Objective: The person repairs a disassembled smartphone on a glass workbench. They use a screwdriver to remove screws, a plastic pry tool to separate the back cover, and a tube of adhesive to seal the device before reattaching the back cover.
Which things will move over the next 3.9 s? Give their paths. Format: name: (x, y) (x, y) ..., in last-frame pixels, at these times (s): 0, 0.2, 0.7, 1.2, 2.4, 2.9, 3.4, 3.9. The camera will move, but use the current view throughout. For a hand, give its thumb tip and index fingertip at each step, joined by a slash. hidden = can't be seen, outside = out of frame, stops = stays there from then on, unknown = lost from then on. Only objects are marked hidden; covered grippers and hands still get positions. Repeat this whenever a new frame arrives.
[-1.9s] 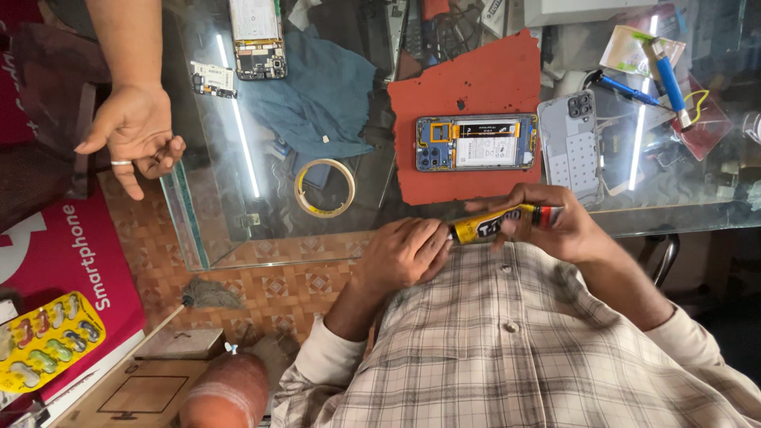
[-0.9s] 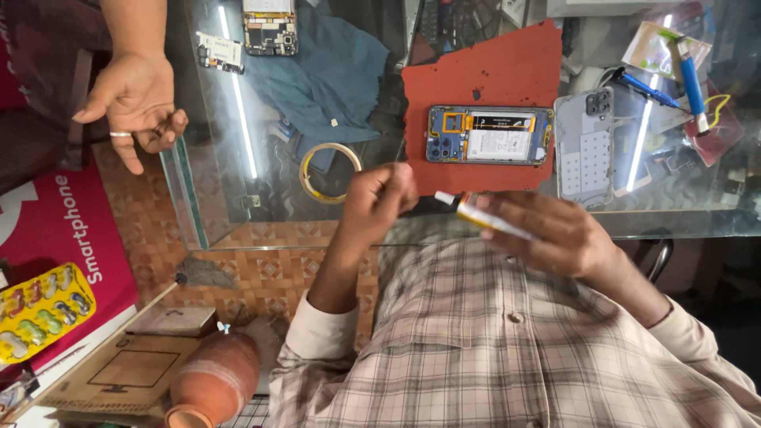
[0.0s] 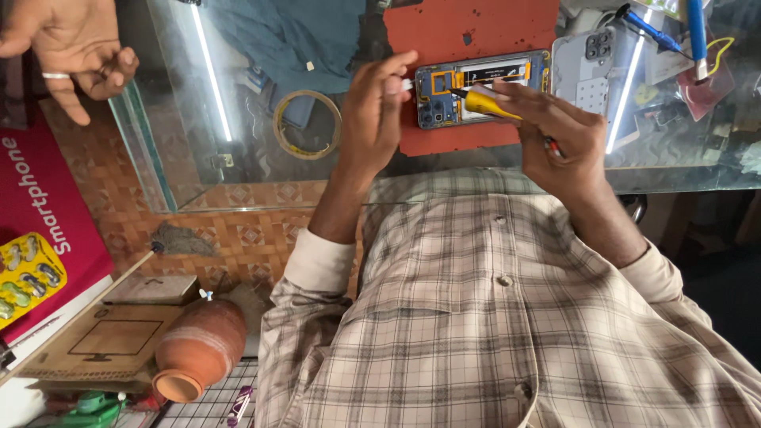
yellow adhesive tube: (501, 111) (474, 105) (462, 89) (459, 95) (457, 133) (463, 140) (465, 88) (471, 82)
small white tube cap: (407, 84) (373, 98) (395, 93) (397, 94) (402, 93) stops
left hand: (393, 77)/(410, 58) (359, 93)/(381, 76) (380, 85)/(406, 76) (381, 86)/(407, 74) (388, 86)/(411, 73) stops
right hand: (525, 115)/(502, 98) (503, 107)/(474, 87) (487, 98)/(459, 74) (493, 106)/(457, 82) (494, 140)/(458, 122) (500, 149)/(467, 130) (489, 94)/(468, 77) (503, 97)/(478, 72)

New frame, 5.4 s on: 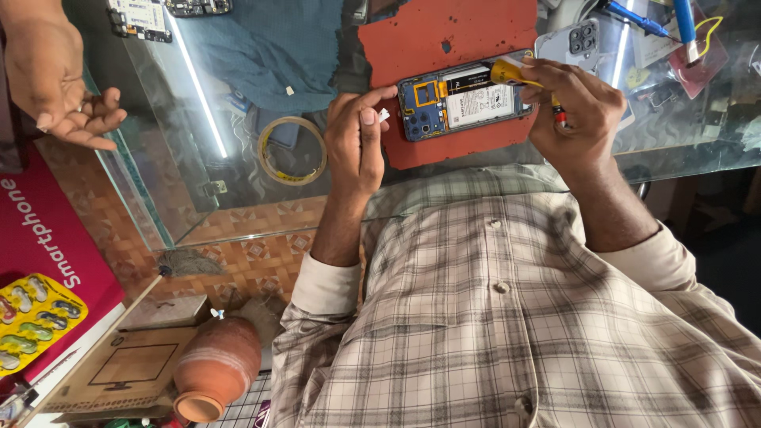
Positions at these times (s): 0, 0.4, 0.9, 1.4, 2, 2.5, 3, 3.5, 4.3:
yellow adhesive tube: (520, 76) (543, 73) (564, 71) (565, 86) (556, 102) (521, 124) (436, 149) (430, 145) (442, 157)
small white tube cap: (383, 115) (384, 114) (384, 114) (381, 115) (370, 107) (375, 101) (362, 110) (366, 118) (368, 118)
left hand: (367, 108)/(392, 91) (369, 107)/(391, 90) (368, 108)/(392, 91) (368, 107)/(388, 91) (363, 96)/(380, 83) (365, 98)/(384, 79) (346, 99)/(371, 89) (350, 110)/(374, 99) (353, 109)/(378, 98)
right hand: (545, 85)/(529, 73) (568, 79)/(552, 67) (593, 80)/(576, 64) (596, 98)/(579, 81) (564, 123)/(562, 93) (527, 138)/(528, 110) (461, 155)/(434, 134) (459, 156)/(429, 132) (471, 171)/(440, 143)

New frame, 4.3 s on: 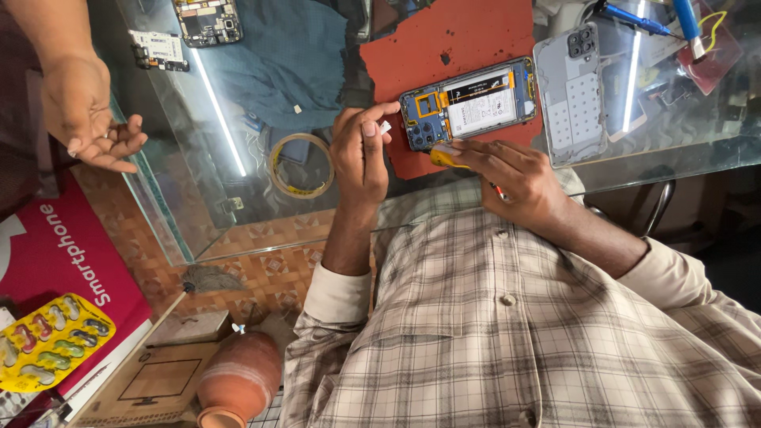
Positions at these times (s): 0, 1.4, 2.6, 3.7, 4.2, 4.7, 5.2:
yellow adhesive tube: (459, 162) (505, 150) (558, 138) (565, 85) (572, 105) (575, 129) (561, 105)
right hand: (489, 174)/(456, 148) (528, 160)/(511, 141) (580, 148)/(568, 130) (588, 98)/(577, 78) (593, 115)/(580, 99) (597, 143)/(583, 124) (583, 115)/(572, 98)

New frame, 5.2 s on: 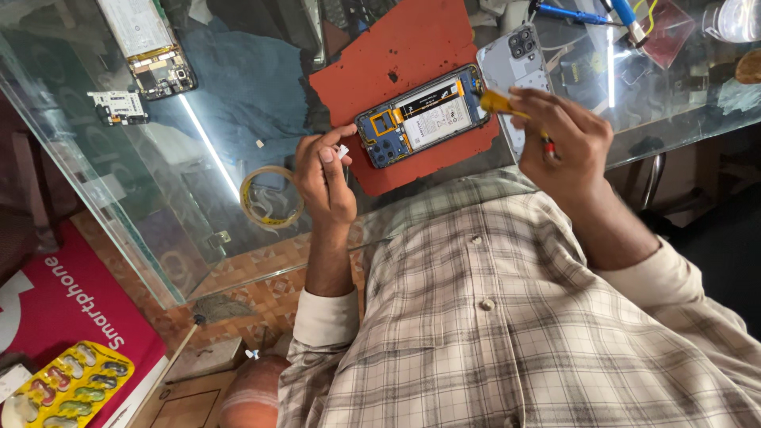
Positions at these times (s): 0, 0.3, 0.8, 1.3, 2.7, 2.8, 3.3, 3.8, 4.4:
yellow adhesive tube: (509, 108) (499, 89) (507, 110) (510, 129) (403, 145) (404, 143) (438, 150) (429, 150) (462, 127)
small white tube cap: (342, 151) (342, 152) (343, 153) (341, 152) (341, 156) (341, 155) (343, 155) (343, 155) (400, 169)
left hand: (326, 147)/(348, 129) (327, 149)/(349, 130) (327, 150)/(349, 131) (325, 150)/(347, 131) (322, 154)/(347, 136) (323, 153)/(347, 135) (325, 153)/(348, 134) (326, 153)/(347, 134) (380, 182)/(411, 166)
right hand: (533, 114)/(517, 100) (527, 94)/(510, 82) (534, 116)/(515, 102) (535, 136)/(516, 123) (435, 148)/(404, 136) (437, 148)/(409, 137) (461, 148)/(442, 143) (457, 149)/(435, 144) (472, 164)/(470, 115)

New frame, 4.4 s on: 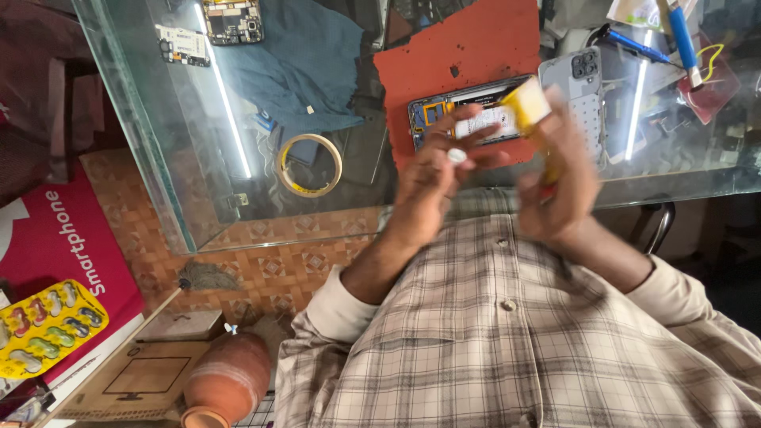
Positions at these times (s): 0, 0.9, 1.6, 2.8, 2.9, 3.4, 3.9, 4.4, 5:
yellow adhesive tube: (533, 125) (447, 201) (453, 208) (484, 191) (491, 200) (498, 206) (508, 193) (523, 194) (561, 179)
small white tube cap: (457, 156) (517, 199) (500, 215) hidden hidden (518, 209) (525, 196) (539, 198) (591, 178)
left hand: (435, 163)/(466, 156) (486, 182)/(454, 188) (470, 191)/(451, 200) (488, 162)/(464, 183) (493, 169)/(467, 188) (495, 192)/(480, 195) (499, 188)/(487, 183) (506, 183)/(496, 185) (546, 228)/(548, 163)
right hand: (534, 163)/(544, 115) (522, 201)/(526, 174) (500, 215)/(501, 201) (493, 198)/(509, 207) (494, 199)/(507, 212) (508, 213)/(517, 208) (513, 206)/(523, 209) (522, 201)/(532, 214) (536, 197)/(567, 175)

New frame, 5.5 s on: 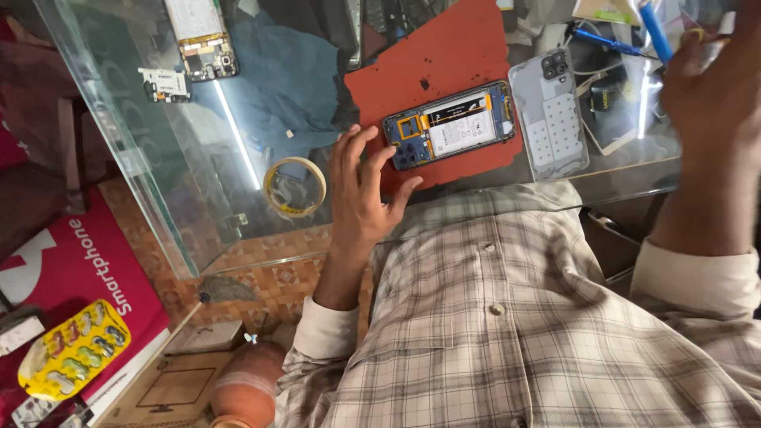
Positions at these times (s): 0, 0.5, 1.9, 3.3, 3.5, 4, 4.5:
yellow adhesive tube: (710, 50) (698, 94) stops
blue smartphone with exposed battery: (448, 125) (448, 125) (415, 144) (421, 115) (424, 116) (443, 112) (443, 109)
left hand: (419, 176)/(388, 146) (406, 172)/(364, 135) (404, 197)/(376, 78) (440, 138)/(404, 68) (442, 136)/(406, 68) (454, 111)/(413, 55) (457, 102)/(420, 51)
right hand: (691, 54)/(707, 32) (434, 145)/(448, 136) (448, 192)/(433, 103) (467, 146)/(448, 127) (465, 145)/(448, 129) (472, 128)/(461, 116) (469, 124)/(463, 117)

